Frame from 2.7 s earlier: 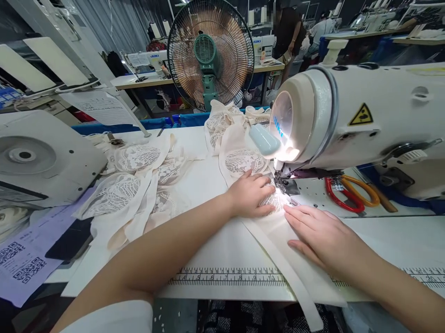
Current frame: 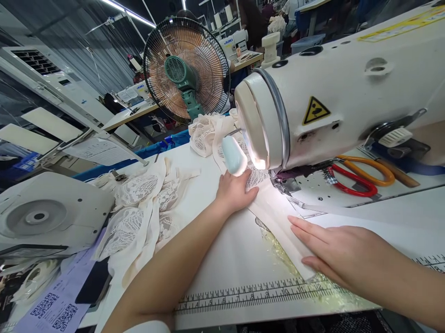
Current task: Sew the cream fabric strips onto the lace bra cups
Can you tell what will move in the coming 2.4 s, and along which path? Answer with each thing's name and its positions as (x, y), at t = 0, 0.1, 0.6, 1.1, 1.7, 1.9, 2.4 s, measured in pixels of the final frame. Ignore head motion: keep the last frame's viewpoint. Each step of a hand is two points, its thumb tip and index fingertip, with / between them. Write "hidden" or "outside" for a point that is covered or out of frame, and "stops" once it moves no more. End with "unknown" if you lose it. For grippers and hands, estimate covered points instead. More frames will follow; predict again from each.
cream lace bra: (263, 192) (263, 192) (251, 183) (246, 173) (238, 170) (236, 169) (235, 168)
left hand: (254, 188)/(250, 177) (254, 187)/(249, 176) (310, 270)/(303, 247) (288, 238)/(290, 235) (280, 228)/(283, 217) (275, 219)/(280, 211) (268, 214)/(275, 207)
right hand: (309, 253)/(293, 230) (309, 253)/(294, 231) (334, 263)/(315, 247) (313, 247)/(302, 231) (298, 229)/(287, 208) (294, 227)/(285, 202) (292, 229)/(282, 206)

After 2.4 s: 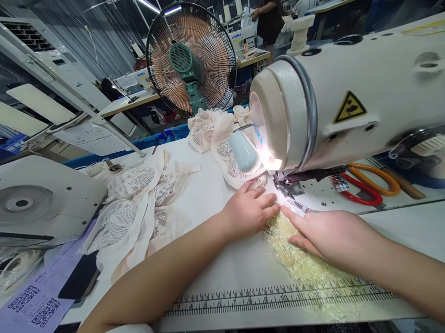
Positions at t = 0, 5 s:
cream lace bra: (238, 166) (246, 155)
cream lace bra: (125, 203) outside
left hand: (270, 216)/(277, 209) outside
right hand: (294, 233)/(284, 208) outside

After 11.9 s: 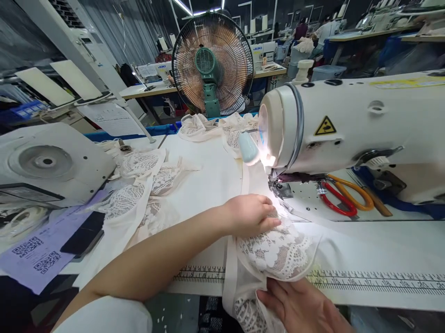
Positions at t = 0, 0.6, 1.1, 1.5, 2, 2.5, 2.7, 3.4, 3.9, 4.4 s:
cream lace bra: (264, 259) (255, 242) (248, 240) (247, 234) (245, 248) (242, 250) (243, 252) (240, 227) (241, 219) (238, 215)
left hand: (278, 222)/(274, 218) (277, 215)/(271, 205) (273, 213)/(268, 200) (270, 206)/(264, 191) (262, 236)/(270, 216) (257, 241)/(261, 237) (274, 242)/(277, 227) (265, 217)/(274, 216) (262, 209)/(272, 209) (260, 197)/(269, 197)

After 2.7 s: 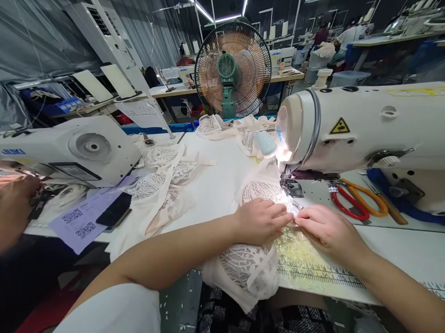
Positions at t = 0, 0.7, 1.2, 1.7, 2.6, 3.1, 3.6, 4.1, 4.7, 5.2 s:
cream lace bra: (252, 239) (250, 217) (251, 210) (248, 207) (246, 203) (255, 204) (264, 210) stops
left hand: (283, 233)/(286, 220) (275, 211)/(283, 211) (273, 203)/(282, 205) (271, 192)/(279, 194) (247, 206)/(271, 214) (288, 192)/(266, 196) (268, 194)/(270, 193) (271, 198)/(268, 205) (281, 213)/(276, 214) (288, 227)/(280, 203)
right hand: (301, 223)/(296, 226) (297, 215)/(289, 211) (296, 216)/(297, 219) (297, 216)/(297, 220) (305, 219)/(301, 220) (265, 254)/(259, 235) (281, 231)/(299, 251) (279, 234)/(300, 254) (279, 236)/(301, 255) (283, 235)/(303, 254)

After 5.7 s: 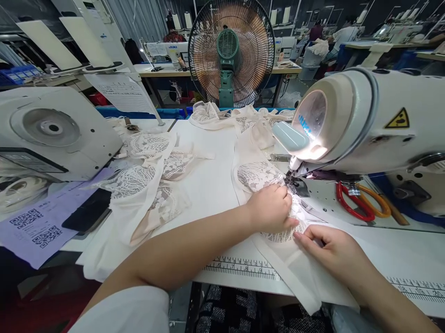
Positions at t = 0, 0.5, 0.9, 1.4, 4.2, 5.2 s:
cream lace bra: (271, 208) (271, 205) (271, 202) (274, 203) (272, 200) (277, 200)
red-handled scissors: (354, 203) (354, 203) (354, 203) (354, 203) (345, 190) (370, 201)
left hand: (300, 224)/(286, 202) (296, 216)/(286, 194) (290, 208)/(283, 191) (282, 195)/(281, 185) (283, 193)/(276, 184) (279, 201)/(274, 179)
right hand: (295, 234)/(316, 254) (296, 230)/(317, 248) (297, 227)/(300, 240) (306, 226)/(297, 218) (327, 193)/(321, 196) (305, 223)/(296, 209)

